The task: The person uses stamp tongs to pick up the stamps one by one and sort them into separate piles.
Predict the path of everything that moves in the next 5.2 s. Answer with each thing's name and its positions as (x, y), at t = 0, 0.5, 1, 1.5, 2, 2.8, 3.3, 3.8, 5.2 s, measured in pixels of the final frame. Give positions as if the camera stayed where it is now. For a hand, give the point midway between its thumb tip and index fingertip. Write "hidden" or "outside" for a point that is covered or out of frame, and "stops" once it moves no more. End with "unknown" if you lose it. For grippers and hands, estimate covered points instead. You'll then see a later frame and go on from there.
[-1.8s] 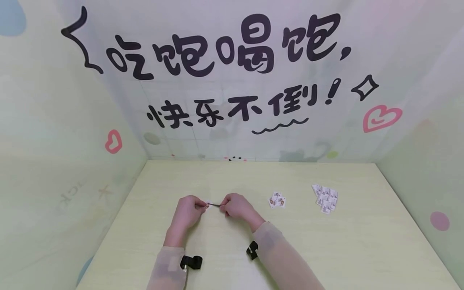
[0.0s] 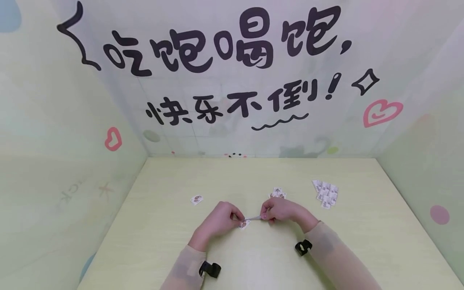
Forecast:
metal stamp tongs: (255, 218) (255, 219) (254, 222) (254, 224) (254, 225) (254, 221) (253, 222) (252, 222) (265, 219)
white stamp with red print: (244, 222) (243, 224) (243, 222) (244, 222) (244, 221) (244, 221) (243, 221) (243, 221) (253, 217)
right hand: (255, 217) (255, 219) (251, 225) (248, 229) (248, 230) (249, 226) (249, 226) (248, 225) (260, 221)

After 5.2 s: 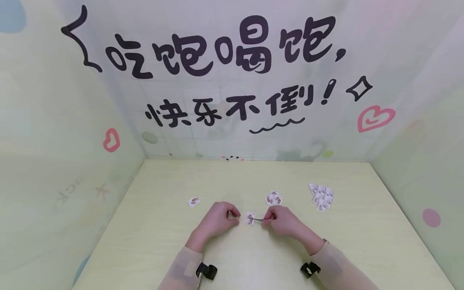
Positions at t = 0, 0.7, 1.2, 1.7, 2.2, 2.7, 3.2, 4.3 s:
metal stamp tongs: (262, 220) (288, 211) (297, 206) (297, 201) (294, 199) (295, 199) (295, 201) (246, 204)
white stamp with red print: (250, 218) (276, 207) (285, 201) (286, 195) stops
left hand: (231, 218) (214, 205) (187, 199) (187, 202) stops
right hand: (257, 222) (283, 214) (290, 209) (291, 203) (289, 200) (289, 202) (292, 204) (242, 206)

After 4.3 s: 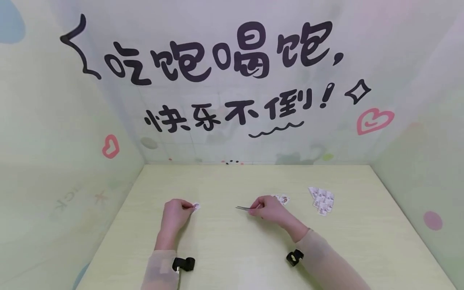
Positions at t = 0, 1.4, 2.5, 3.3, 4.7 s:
metal stamp tongs: (246, 209) (206, 207) (205, 208) (239, 218) (246, 221)
white stamp with red print: (196, 207) (196, 208) (196, 207) (229, 216) (237, 222)
left hand: (187, 208) (186, 209) (186, 209) (220, 215) (227, 221)
right hand: (243, 211) (203, 210) (202, 211) (235, 220) (244, 224)

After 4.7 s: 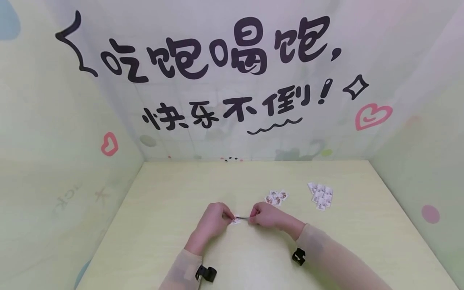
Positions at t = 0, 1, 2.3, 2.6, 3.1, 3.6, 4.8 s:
metal stamp tongs: (245, 218) (254, 223) (252, 222) (251, 222) (250, 223) (258, 217) (291, 208)
white stamp with red print: (236, 219) (246, 220) (242, 223) (241, 224) (242, 223) (247, 217) (281, 204)
left hand: (226, 218) (236, 220) (232, 219) (232, 220) (233, 220) (238, 213) (260, 210)
right hand: (243, 221) (251, 227) (249, 224) (248, 224) (248, 224) (254, 220) (286, 212)

